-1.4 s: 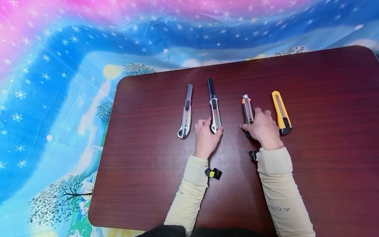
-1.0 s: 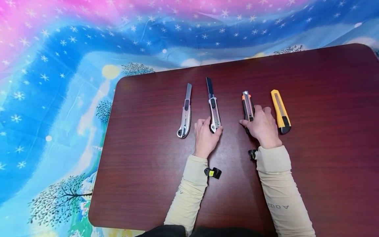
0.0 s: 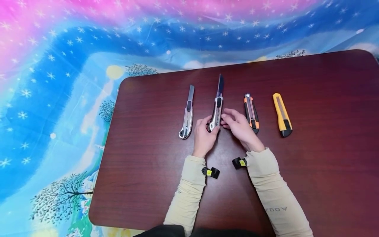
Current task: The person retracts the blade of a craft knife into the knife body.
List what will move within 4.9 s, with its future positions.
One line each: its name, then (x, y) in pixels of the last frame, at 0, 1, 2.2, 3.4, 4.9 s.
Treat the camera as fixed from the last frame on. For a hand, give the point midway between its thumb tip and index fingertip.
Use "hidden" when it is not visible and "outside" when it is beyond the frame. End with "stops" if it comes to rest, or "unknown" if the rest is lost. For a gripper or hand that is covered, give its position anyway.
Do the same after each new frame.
silver craft knife with black grip: (217, 109) (223, 112) (232, 116) (231, 119) (230, 120)
left hand: (218, 121) (232, 130) stops

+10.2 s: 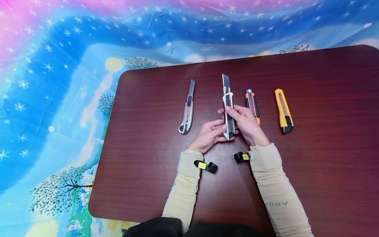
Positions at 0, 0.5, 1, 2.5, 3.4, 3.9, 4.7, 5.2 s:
left hand: (232, 124) (231, 123) (231, 122) (227, 120) (226, 120) (225, 119) (225, 118) (222, 116)

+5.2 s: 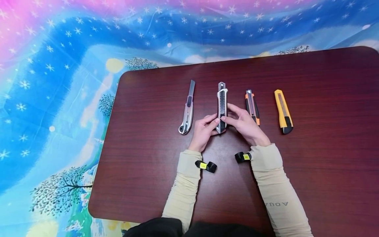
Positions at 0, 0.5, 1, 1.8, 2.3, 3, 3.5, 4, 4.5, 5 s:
left hand: (222, 116) (219, 114) (219, 113) (218, 116) (218, 116) (219, 117) (219, 117) (219, 117) (209, 112) (186, 112)

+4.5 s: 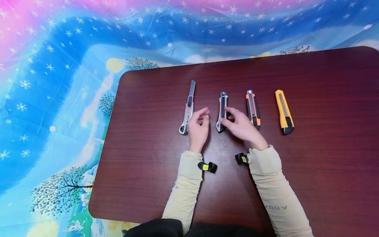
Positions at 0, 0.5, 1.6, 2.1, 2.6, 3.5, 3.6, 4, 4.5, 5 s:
all-silver metal craft knife: (189, 109) (189, 109) (194, 104) (220, 106) (230, 110) (235, 115) (235, 115) stops
left hand: (209, 112) (187, 112) (195, 115) (220, 117) (235, 123) (240, 133) stops
right hand: (225, 113) (228, 110) (226, 108) (225, 105) (232, 107) (234, 107) (234, 108) (233, 109) stops

